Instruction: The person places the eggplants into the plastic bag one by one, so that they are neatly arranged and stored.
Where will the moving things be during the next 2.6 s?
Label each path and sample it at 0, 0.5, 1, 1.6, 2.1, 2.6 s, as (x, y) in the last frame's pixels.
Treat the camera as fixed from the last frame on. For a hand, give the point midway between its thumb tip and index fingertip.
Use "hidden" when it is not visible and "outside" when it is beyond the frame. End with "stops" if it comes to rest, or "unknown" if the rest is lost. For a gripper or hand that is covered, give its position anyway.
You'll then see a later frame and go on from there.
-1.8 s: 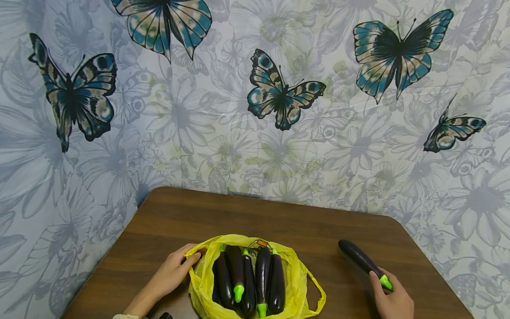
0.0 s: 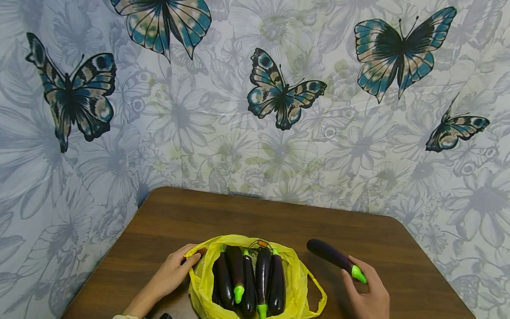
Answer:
dark purple eggplant with green stem: (335, 258) (320, 260) (302, 264) (287, 267) (271, 269) hidden
right hand: (348, 267) (333, 270) (315, 273) (296, 277) (280, 284) unknown

